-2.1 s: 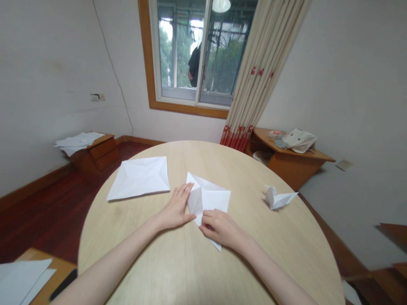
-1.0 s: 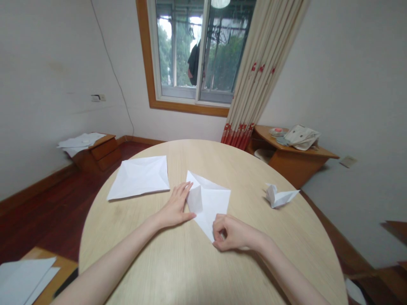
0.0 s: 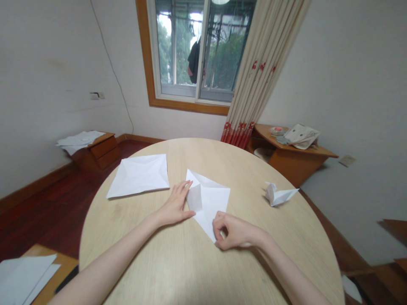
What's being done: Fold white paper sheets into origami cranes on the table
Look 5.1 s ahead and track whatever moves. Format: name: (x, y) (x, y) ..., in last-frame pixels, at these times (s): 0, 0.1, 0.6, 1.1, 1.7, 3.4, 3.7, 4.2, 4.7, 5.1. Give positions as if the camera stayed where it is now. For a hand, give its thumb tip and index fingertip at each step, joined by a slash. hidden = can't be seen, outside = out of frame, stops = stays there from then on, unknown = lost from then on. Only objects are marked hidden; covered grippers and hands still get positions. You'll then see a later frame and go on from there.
left hand: (196, 213)/(194, 182) (196, 213)/(194, 182) (195, 212)/(195, 182) (194, 211)/(197, 181) (195, 210)/(209, 199) unknown
right hand: (221, 245)/(222, 247) (221, 246)/(223, 248) (222, 247)/(225, 248) (211, 220)/(216, 225) (215, 207)/(208, 201) (213, 212)/(210, 202) (216, 213)/(212, 205) (219, 216)/(212, 209) (216, 240)/(214, 207) (221, 229)/(214, 214)

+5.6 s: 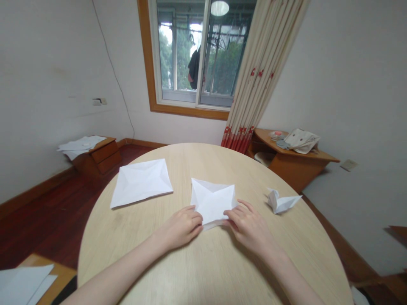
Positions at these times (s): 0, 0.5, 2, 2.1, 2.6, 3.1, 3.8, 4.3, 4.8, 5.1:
creased white paper sheet: (213, 202) (211, 204) (202, 207) (202, 207) (203, 207) (197, 206) stops
left hand: (202, 226)/(201, 230) (202, 228)/(208, 226) (208, 244)/(211, 223) (208, 244)/(211, 223) (209, 245)/(210, 223) (203, 230)/(206, 222) (200, 229)/(206, 223) stops
right hand: (226, 218)/(224, 219) (223, 209)/(221, 209) (215, 214)/(223, 191) (215, 214)/(223, 191) (214, 213)/(222, 191) (217, 214)/(217, 200) (216, 215)/(219, 223) (215, 222)/(218, 230) (213, 232)/(217, 239) (210, 242)/(217, 246)

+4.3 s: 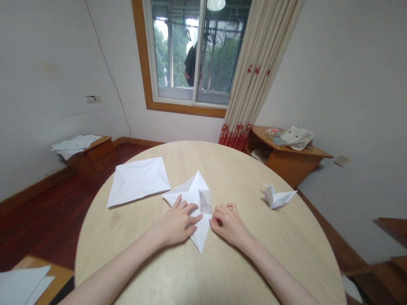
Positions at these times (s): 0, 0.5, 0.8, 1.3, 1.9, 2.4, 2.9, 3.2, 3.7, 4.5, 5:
creased white paper sheet: (196, 202) (196, 202) (196, 202) (196, 202) (197, 203) (198, 201) (200, 201) (200, 202) (203, 198) (206, 200) (208, 202)
left hand: (196, 227)/(204, 219) (195, 227)/(204, 219) (195, 227)/(204, 219) (196, 228)/(204, 219) (198, 226)/(202, 220) (202, 229)/(201, 223) (206, 239)/(206, 220) (206, 243)/(209, 216) (203, 229)/(211, 213) (190, 204)/(193, 186) (195, 210)/(189, 183)
right hand: (213, 218)/(216, 226) (211, 228)/(215, 235) (208, 238)/(215, 242) (205, 251)/(213, 254) (204, 247)/(215, 248) (221, 212)/(214, 210) (227, 211)/(216, 207) (225, 208)/(222, 211) (223, 210)/(220, 215) (210, 219)/(209, 225) (210, 222)/(210, 221)

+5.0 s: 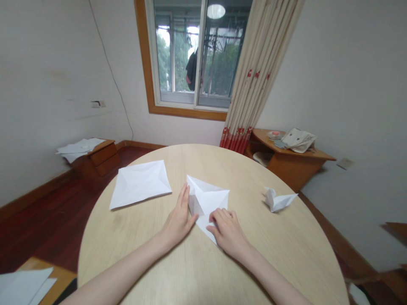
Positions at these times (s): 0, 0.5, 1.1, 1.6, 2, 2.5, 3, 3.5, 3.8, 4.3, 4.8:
right hand: (210, 224)/(210, 224) (209, 221)/(212, 225) (205, 216)/(209, 220) (205, 216)/(209, 220) (200, 221)/(205, 224) (204, 228)/(208, 233) (213, 239)/(217, 242) (217, 246)/(223, 246) (220, 249)/(225, 250) (223, 252)/(227, 252) (215, 223)/(225, 231)

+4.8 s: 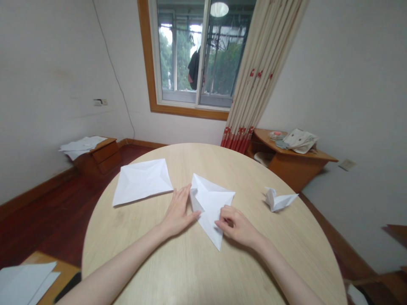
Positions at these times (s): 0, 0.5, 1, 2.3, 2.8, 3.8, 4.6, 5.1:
left hand: (200, 212)/(194, 187) (193, 202)/(194, 187) (192, 211)/(192, 203) (180, 221)/(189, 204) (187, 211)/(189, 200) (190, 199)/(191, 183) (198, 214)/(203, 199) (198, 215)/(204, 207)
right hand: (215, 221)/(226, 229) (220, 215)/(214, 213) (219, 214)/(209, 211) (228, 256)/(220, 212) (230, 226)/(225, 215) (227, 211)/(226, 194) (212, 219)/(208, 199) (212, 220)/(204, 207)

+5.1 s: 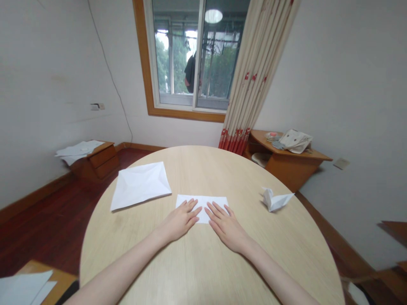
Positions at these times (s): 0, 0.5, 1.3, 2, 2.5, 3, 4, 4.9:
left hand: (197, 218)/(203, 209) (201, 221)/(201, 205) (197, 220)/(200, 206) (188, 223)/(192, 204) (185, 223)/(190, 203) (190, 220)/(189, 194) (193, 224)/(193, 193) (185, 196)/(188, 184)
right hand: (211, 222)/(202, 210) (209, 220)/(202, 210) (210, 219)/(203, 210) (222, 220)/(216, 207) (226, 221)/(222, 205) (222, 213)/(218, 203) (218, 221)/(221, 193) (229, 205)/(226, 191)

